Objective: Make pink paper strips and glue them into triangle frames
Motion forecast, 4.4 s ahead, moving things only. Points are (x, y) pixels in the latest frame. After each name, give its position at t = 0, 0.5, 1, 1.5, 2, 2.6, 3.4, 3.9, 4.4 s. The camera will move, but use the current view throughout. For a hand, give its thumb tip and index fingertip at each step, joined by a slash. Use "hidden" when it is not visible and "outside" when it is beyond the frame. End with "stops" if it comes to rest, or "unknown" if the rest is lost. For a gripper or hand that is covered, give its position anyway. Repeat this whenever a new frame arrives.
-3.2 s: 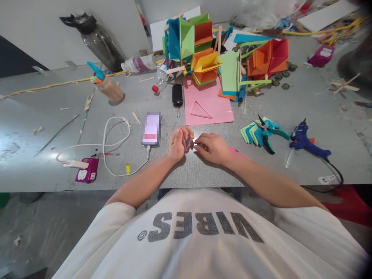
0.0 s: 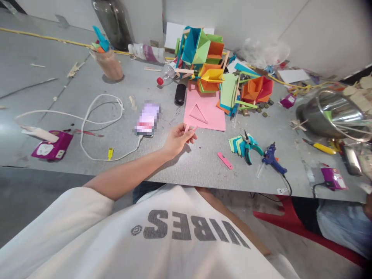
folded pink paper strip: (188, 130) (187, 129) (181, 135) (180, 135) (184, 138) (186, 143) (189, 143) (189, 141) (187, 139)
blue hot glue gun: (272, 159) (272, 159) (270, 154) (257, 138) (214, 131) (213, 135) (212, 138) (213, 138) (242, 144)
left hand: (195, 130)/(191, 134) (195, 129)/(191, 134) (191, 126)/(187, 131) (188, 128)/(184, 130) (188, 129)/(183, 132) (191, 134)/(187, 136) (192, 134)/(185, 137) (193, 132)/(185, 135) (193, 130)/(188, 134)

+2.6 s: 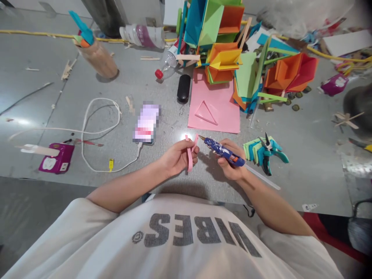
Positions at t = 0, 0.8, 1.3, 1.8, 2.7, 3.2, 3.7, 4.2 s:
folded pink paper strip: (190, 154) (193, 155) (193, 154) (191, 151) (189, 147) (198, 154) (201, 152) (202, 153)
blue hot glue gun: (223, 152) (221, 151) (222, 151) (261, 153) (314, 157) stops
left hand: (196, 143)/(191, 146) (197, 144)/(188, 146) (197, 143)/(188, 146) (198, 141)/(191, 144) (199, 142)/(191, 143) (200, 150)/(189, 142) (198, 145)/(191, 146) (200, 151)/(195, 149)

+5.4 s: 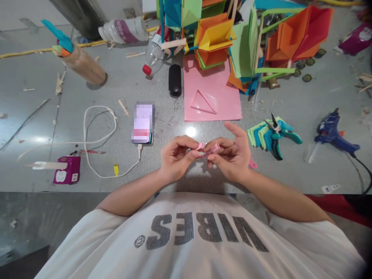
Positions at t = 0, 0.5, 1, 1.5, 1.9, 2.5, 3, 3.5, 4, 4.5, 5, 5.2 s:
left hand: (201, 154)/(196, 150) (203, 160)/(197, 155) (204, 160)/(199, 156) (204, 161)/(204, 155) (204, 161)/(206, 156) (204, 162)/(206, 157) (204, 162)/(207, 156) (205, 162)/(206, 155) (205, 161)/(207, 156) (205, 161)/(208, 154) (203, 155)/(200, 146) (204, 153)/(203, 144)
right hand: (208, 157)/(220, 131) (209, 156)/(213, 152) (207, 158)/(208, 156) (206, 160)/(207, 155) (210, 159)/(210, 154) (212, 160)/(210, 155) (210, 159)/(209, 155) (209, 158)/(208, 154) (209, 158)/(208, 154) (209, 157)/(207, 154) (205, 153)/(202, 145) (205, 151)/(205, 143)

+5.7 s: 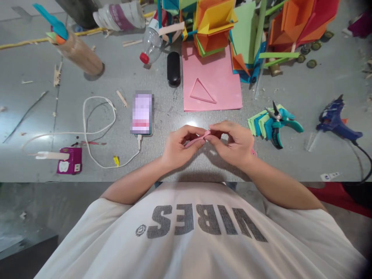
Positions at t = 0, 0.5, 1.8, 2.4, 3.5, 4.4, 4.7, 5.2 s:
folded pink paper strip: (199, 139) (199, 142) (201, 139) (196, 153) (194, 154) (203, 143) (202, 145) (207, 147)
left hand: (207, 142)/(205, 135) (206, 144)/(204, 141) (205, 137)/(198, 137) (204, 141)/(198, 138) (208, 140)/(204, 142) (207, 148)/(206, 144) (207, 147)/(206, 146) (206, 150)/(208, 149)
right hand: (206, 136)/(206, 131) (208, 137)/(206, 141) (205, 142)/(205, 137) (204, 140)/(204, 142) (207, 139)/(205, 142) (211, 141)/(210, 138) (205, 148)/(205, 149) (209, 149)/(211, 153)

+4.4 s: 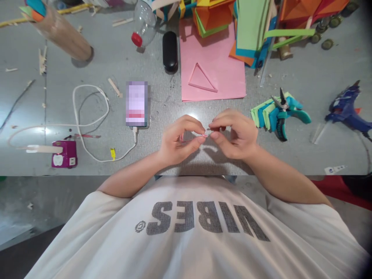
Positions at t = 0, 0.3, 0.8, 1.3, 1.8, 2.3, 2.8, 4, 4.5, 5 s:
folded pink paper strip: (201, 135) (200, 137) (206, 139) (207, 138) (202, 136) (199, 132) (202, 128) (196, 113) (197, 118) (199, 122)
left hand: (206, 140)/(204, 136) (206, 139)/(205, 138) (204, 143)/(207, 141) (206, 145)/(204, 139) (204, 140)/(205, 136) (205, 138)/(201, 127) (200, 129)/(199, 131) (186, 115)/(189, 113) (185, 111)/(189, 112) (189, 114)/(192, 123)
right hand: (210, 133)/(209, 129) (204, 140)/(204, 141) (208, 141)/(210, 145) (209, 136)/(213, 140) (208, 138)/(211, 137) (207, 130)/(206, 132) (207, 124)/(205, 128) (216, 121)/(212, 120) (213, 123)/(210, 123) (213, 127)/(209, 125)

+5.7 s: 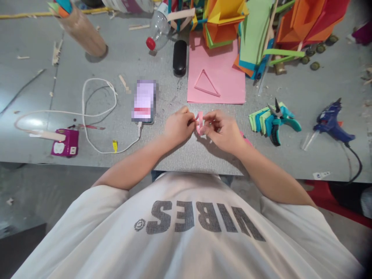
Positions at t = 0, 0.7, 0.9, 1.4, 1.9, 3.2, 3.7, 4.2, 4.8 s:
folded pink paper strip: (200, 124) (198, 131) (198, 131) (197, 131) (198, 131) (198, 133) (197, 133) (210, 108) (207, 103)
left hand: (196, 122)/(193, 126) (193, 123)/(193, 128) (194, 123)/(195, 125) (195, 124)/(194, 129) (196, 123)/(194, 126) (194, 124)/(196, 127) (195, 124)/(194, 128) (199, 113)/(196, 113) (198, 115)/(193, 123)
right hand: (199, 128)/(201, 123) (194, 141)/(197, 141) (195, 140)/(197, 141) (194, 139)/(195, 142) (195, 140)/(196, 142) (195, 140)/(196, 143) (196, 139)/(196, 142) (205, 125)/(206, 127) (210, 119)/(207, 120)

